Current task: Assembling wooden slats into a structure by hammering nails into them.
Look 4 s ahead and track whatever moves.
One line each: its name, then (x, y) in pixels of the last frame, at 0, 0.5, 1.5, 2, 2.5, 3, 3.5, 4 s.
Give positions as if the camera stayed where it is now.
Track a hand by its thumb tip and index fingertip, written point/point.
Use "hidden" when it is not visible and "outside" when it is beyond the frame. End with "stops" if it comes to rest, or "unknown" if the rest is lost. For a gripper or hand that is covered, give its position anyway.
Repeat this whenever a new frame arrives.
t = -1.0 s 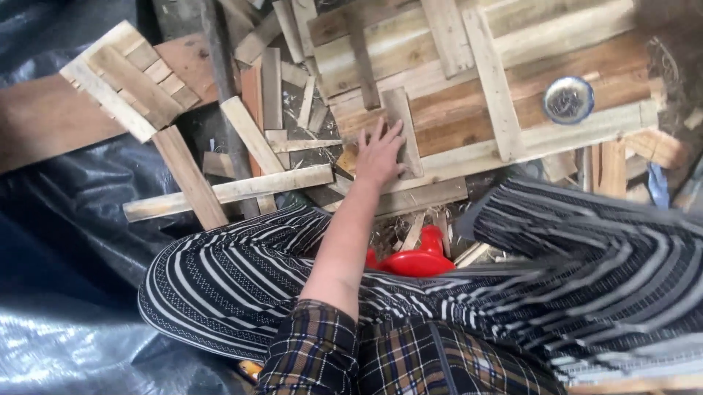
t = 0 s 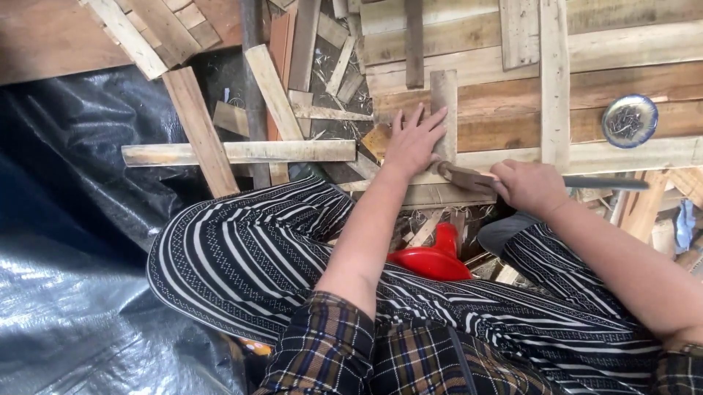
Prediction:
claw hammer with black grip: (494, 187) (496, 187) (491, 190) (498, 184) (502, 186) (501, 177) (499, 175) (545, 175)
right hand: (496, 182)/(504, 176) (494, 182)/(507, 183) (494, 188)/(506, 182) (500, 186)/(508, 175) (502, 183)/(510, 175) (496, 180)/(505, 171) (492, 177)/(503, 170) (548, 150)/(523, 189)

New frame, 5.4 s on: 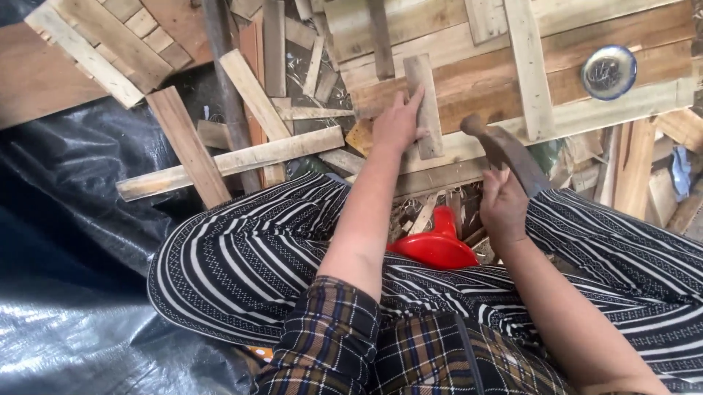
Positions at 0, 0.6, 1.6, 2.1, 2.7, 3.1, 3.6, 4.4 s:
claw hammer with black grip: (504, 181) (463, 184) (469, 150) (471, 167) stops
left hand: (429, 133)/(423, 88) (429, 133)/(423, 89) (427, 134)/(418, 95) (429, 131)/(418, 92) (416, 97)/(406, 84) (420, 97)/(409, 89) (413, 100)/(406, 96) (368, 93)/(351, 103)
right hand: (482, 175)/(484, 170) (451, 181)/(466, 192) (467, 161)/(474, 154) (597, 76)/(592, 72) (588, 67)/(600, 85) (619, 76)/(617, 64) (566, 57)/(560, 53) (445, 97)/(444, 93)

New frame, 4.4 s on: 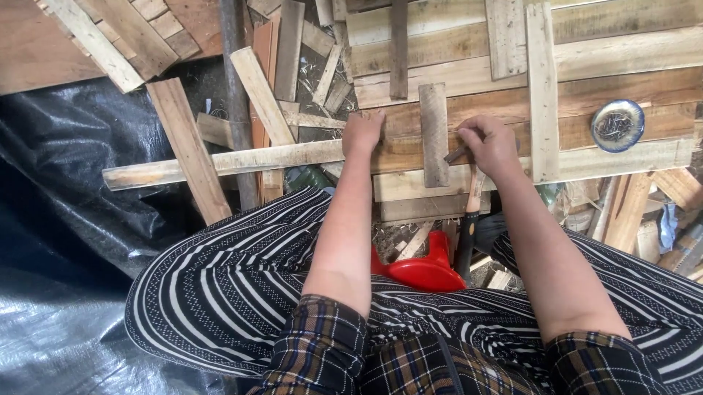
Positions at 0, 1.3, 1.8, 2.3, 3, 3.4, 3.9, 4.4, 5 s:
grey-brown wooden board: (431, 207) (431, 207) (437, 215) stops
left hand: (384, 114)/(363, 120) (390, 138)/(373, 141) (389, 142)/(376, 140) (389, 145)/(372, 139) (394, 159)/(375, 149) (391, 161)/(371, 146) (381, 160)/(368, 152) (377, 153)/(368, 150) (380, 159)/(370, 151)
right hand: (462, 131)/(461, 126) (491, 144)/(491, 139) (411, 233)/(410, 225) (413, 242)/(409, 216) (416, 241)/(413, 232) (415, 247)/(417, 247) stops

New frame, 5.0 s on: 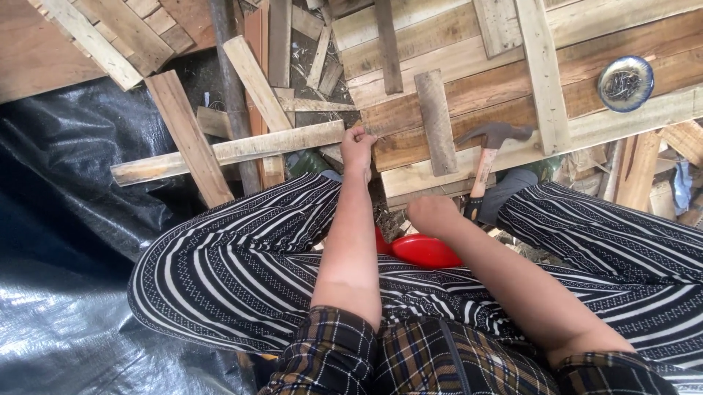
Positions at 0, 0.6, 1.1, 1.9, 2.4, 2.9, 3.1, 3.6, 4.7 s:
left hand: (376, 138)/(365, 131) (377, 138)/(366, 132) (379, 139)/(360, 130) (441, 140)/(438, 141) (442, 143)/(438, 144) (481, 135)/(470, 138) (482, 138)/(475, 136) (459, 134)/(453, 120) (452, 129)/(457, 118)
right hand: (414, 215)/(416, 219) (402, 166)/(393, 143) (442, 137)/(443, 119) (450, 134)/(464, 117) (466, 185)/(491, 191) (484, 127)/(485, 125) (483, 134)/(487, 129) (635, 87)/(635, 84) (632, 92)/(627, 90)

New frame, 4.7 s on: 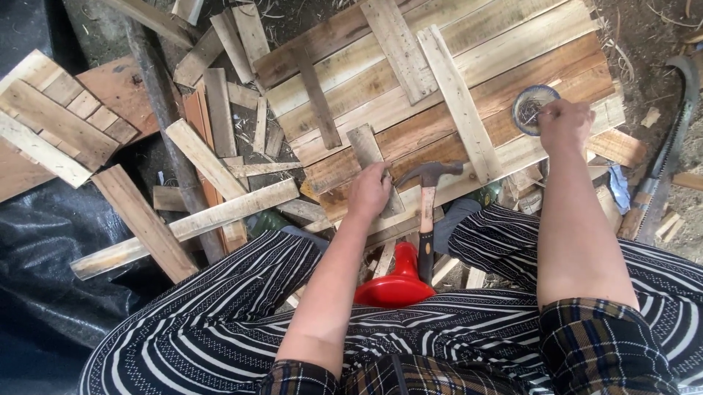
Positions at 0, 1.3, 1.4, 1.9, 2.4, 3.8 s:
small metal nail: hidden hidden hidden hidden (549, 112) (381, 179)
left hand: (388, 177)/(392, 165) (387, 175)/(391, 165) (387, 175)/(390, 164) (385, 176)/(389, 165) (385, 176)/(389, 165) (384, 183)/(380, 182)
right hand: (545, 115)/(541, 114) (540, 112)/(539, 113) (545, 110)/(541, 109) (550, 109)/(545, 112) (551, 115)/(548, 112) (420, 205)/(440, 203)

